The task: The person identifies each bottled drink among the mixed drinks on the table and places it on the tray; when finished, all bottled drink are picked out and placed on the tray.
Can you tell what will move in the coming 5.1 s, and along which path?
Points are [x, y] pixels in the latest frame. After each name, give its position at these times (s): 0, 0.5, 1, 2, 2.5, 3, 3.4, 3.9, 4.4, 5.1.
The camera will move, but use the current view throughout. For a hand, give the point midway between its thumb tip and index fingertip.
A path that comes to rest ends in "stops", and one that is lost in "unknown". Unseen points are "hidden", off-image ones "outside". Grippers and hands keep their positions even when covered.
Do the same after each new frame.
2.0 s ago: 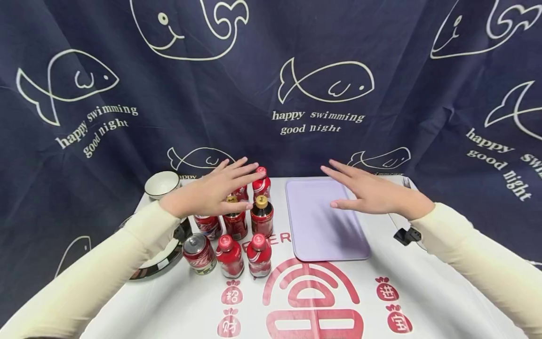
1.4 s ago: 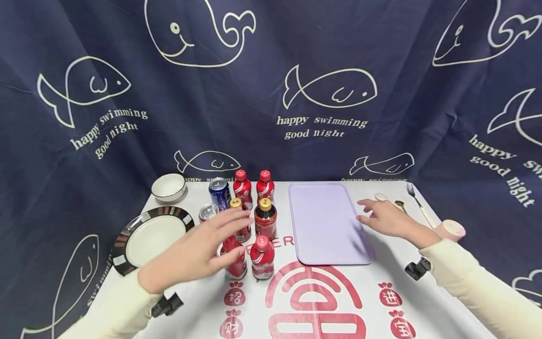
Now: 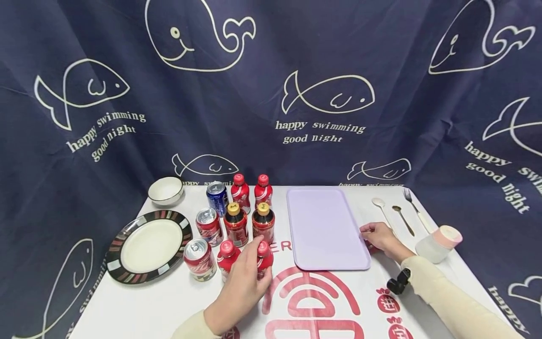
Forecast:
red bottle with red cap: [264, 258] [276, 260] [293, 225] [336, 184] [339, 184] [341, 182] [342, 182] [338, 186] stops
red bottle with red cap: [228, 258] [228, 258] [228, 258] [228, 258] [228, 258] [228, 258] [228, 258] [228, 258] [228, 258] [219, 277]
left hand: [271, 253] [284, 261] [303, 221] [345, 181] [349, 182] [351, 180] [352, 178] [335, 187] [310, 237] [225, 266]

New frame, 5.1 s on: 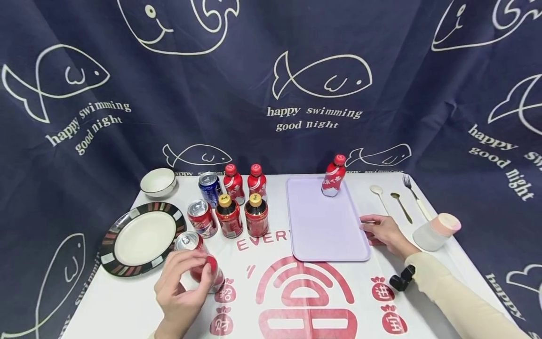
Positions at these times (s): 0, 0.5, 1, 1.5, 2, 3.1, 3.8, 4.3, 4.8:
red bottle with red cap: [209, 272] [204, 271] [204, 270] [229, 261] [285, 218] [311, 179] [312, 174] stops
left hand: [210, 263] [207, 265] [208, 266] [230, 254] [292, 210] [320, 170] [320, 165] [320, 165] [312, 163]

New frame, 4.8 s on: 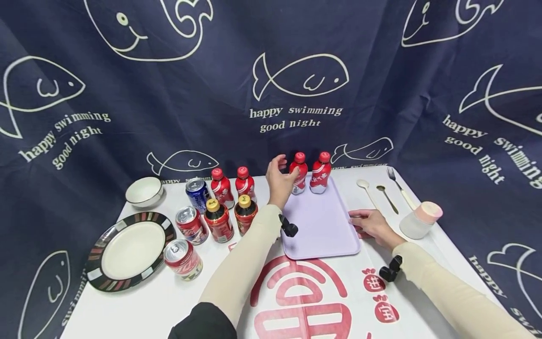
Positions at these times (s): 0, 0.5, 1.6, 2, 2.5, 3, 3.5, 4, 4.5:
dark tea bottle with yellow cap: [246, 215] [246, 215] [246, 215] [249, 215] [256, 215] [261, 216] [286, 205] [314, 194] [323, 193]
left hand: [297, 162] [323, 186] [250, 211] [254, 209] [261, 209] [266, 206] [292, 194] [322, 183] [332, 185]

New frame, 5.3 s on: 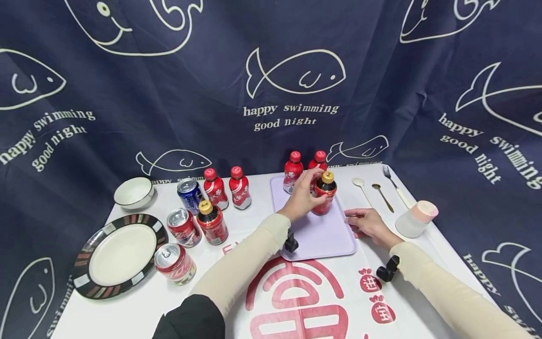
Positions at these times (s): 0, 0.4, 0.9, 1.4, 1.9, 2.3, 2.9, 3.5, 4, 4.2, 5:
dark tea bottle with yellow cap: [212, 222] [212, 222] [212, 222] [212, 222] [212, 222] [209, 222] [212, 220] [229, 217] [265, 206] [276, 201] [293, 195]
left hand: [330, 183] [305, 178] [271, 179] [211, 200] [203, 208] [213, 213] [218, 210] [234, 205] [271, 195] [282, 190] [302, 185]

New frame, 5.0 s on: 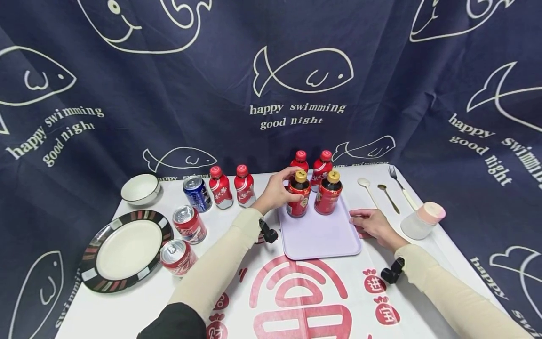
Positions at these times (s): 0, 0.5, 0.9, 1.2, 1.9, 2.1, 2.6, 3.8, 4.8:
red bottle with red cap: [244, 186] [244, 186] [244, 186] [244, 186] [244, 186] [244, 186] [244, 186] [247, 186] [266, 190]
left hand: [308, 184] [310, 184] [310, 183] [306, 179] [263, 177] [245, 172] [241, 170] [254, 177] [273, 180]

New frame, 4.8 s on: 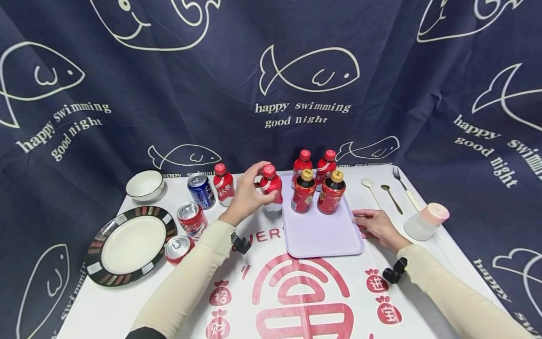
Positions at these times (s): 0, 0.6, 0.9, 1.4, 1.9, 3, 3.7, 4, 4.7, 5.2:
red bottle with red cap: [271, 187] [309, 204] [322, 207] [331, 210] [337, 212] stops
left hand: [278, 178] [320, 195] [334, 198] [344, 201] [349, 203] [315, 189] [230, 167] [227, 171] [230, 174] [235, 175]

